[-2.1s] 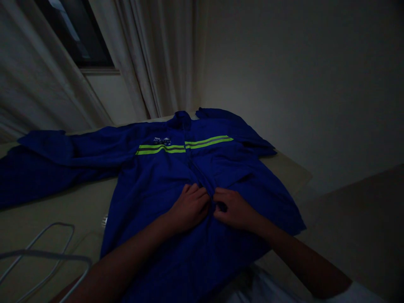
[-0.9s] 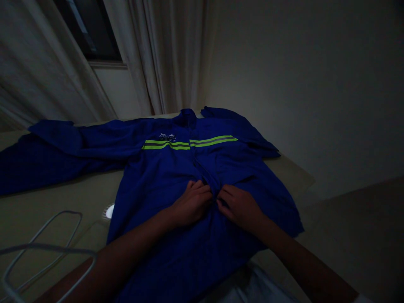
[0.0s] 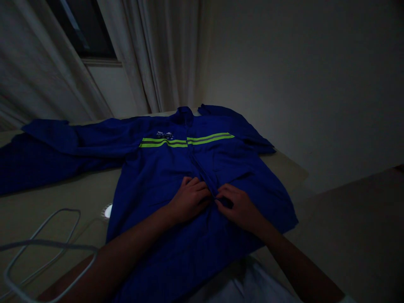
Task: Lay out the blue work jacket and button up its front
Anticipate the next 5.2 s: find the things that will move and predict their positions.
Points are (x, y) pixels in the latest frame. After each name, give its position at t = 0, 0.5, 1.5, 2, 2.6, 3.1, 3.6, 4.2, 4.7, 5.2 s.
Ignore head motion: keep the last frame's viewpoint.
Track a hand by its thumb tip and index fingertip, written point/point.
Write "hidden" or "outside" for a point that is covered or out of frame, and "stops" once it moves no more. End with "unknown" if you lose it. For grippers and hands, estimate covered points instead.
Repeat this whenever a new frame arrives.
left hand: (210, 199)/(211, 198) (212, 204)/(211, 202) (212, 202)/(209, 201) (208, 201)/(207, 204) (214, 198)/(210, 203) (212, 195)/(207, 200) (214, 192)/(206, 199) (211, 190)/(205, 198) (211, 190)/(205, 198) (212, 194)/(204, 201)
right hand: (217, 201)/(215, 202) (219, 203)/(217, 204) (218, 195)/(218, 201) (215, 202)/(215, 203) (218, 199)/(215, 199) (219, 201)/(215, 199) (217, 201)/(214, 199) (219, 207)/(213, 208) (218, 209)/(211, 210) (216, 209)/(210, 211)

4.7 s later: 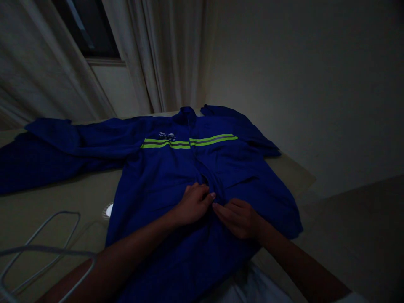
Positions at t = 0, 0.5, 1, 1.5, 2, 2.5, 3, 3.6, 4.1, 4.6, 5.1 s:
left hand: (214, 193)/(207, 202) (215, 198)/(207, 205) (216, 199)/(206, 206) (213, 203)/(208, 206) (209, 203)/(206, 206) (221, 216)/(215, 194) (197, 183)/(202, 174) (204, 177)/(204, 178) (204, 179)/(203, 180) (202, 177)/(203, 179) (206, 174)/(203, 177)
right hand: (221, 215)/(213, 215) (220, 214)/(213, 217) (218, 213)/(214, 216) (220, 210)/(215, 211) (220, 213)/(214, 213) (218, 199)/(217, 193) (213, 176)/(210, 174) (209, 174)/(211, 175) (212, 176)/(207, 177) (207, 180)/(206, 177) (206, 179)/(207, 178)

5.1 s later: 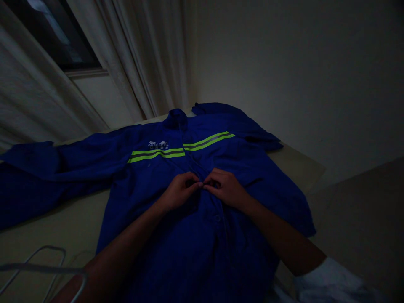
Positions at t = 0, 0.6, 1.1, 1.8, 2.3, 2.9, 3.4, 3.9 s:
left hand: (202, 183)/(200, 186) (203, 180)/(199, 184) (200, 178)/(193, 184) (193, 173)/(195, 181) (187, 176)/(190, 167) (189, 164)/(192, 164) (187, 162)/(190, 161) (188, 162)/(190, 160)
right hand: (204, 187)/(205, 186) (203, 186)/(202, 186) (203, 189)/(199, 191) (203, 187)/(204, 186) (194, 171)/(196, 167) (197, 164)/(194, 163) (197, 165)/(190, 161) (192, 163)/(191, 161)

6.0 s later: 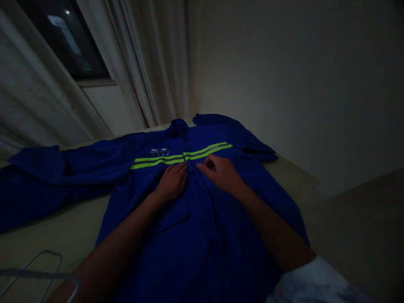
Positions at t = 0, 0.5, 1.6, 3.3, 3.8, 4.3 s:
blue work jacket with yellow-green stripes: (197, 205) (197, 201) (189, 190) (191, 190) (185, 191) (183, 188)
left hand: (186, 173)/(190, 165) (186, 176)/(191, 167) (175, 119)/(165, 114) (151, 142)/(148, 140) (141, 147)/(139, 150) unknown
right hand: (197, 165)/(202, 170) (210, 265)/(205, 239) (189, 205)/(185, 179) (227, 135)/(221, 139) (210, 128)/(216, 128) (222, 126)/(228, 127)

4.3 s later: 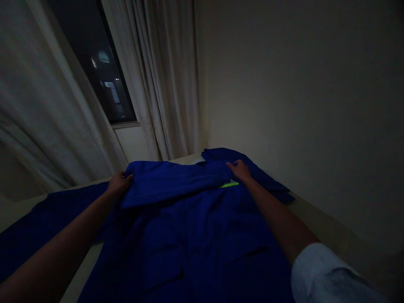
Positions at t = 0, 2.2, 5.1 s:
blue work jacket with yellow-green stripes: (189, 231) (180, 229) (213, 279)
right hand: (229, 163)/(235, 163) (214, 164)/(218, 155) (304, 224)/(300, 202)

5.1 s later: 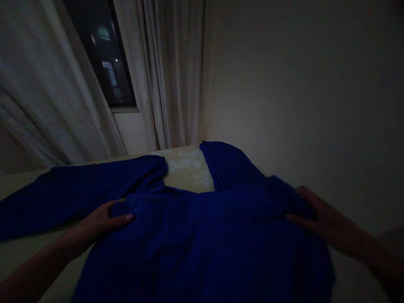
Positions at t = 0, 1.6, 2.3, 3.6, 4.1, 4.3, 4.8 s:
blue work jacket with yellow-green stripes: (202, 244) (161, 200) (175, 180) (186, 220) (191, 220) (189, 220) (185, 219)
left hand: (137, 215)/(137, 207) (120, 192)/(113, 191) (73, 182)/(84, 184) (161, 185)/(163, 182) (159, 159)/(159, 160) unknown
right hand: (284, 208)/(283, 191) (198, 153)/(200, 141) (276, 153)/(250, 161) (264, 173)/(266, 170) (255, 174)/(259, 164) unknown

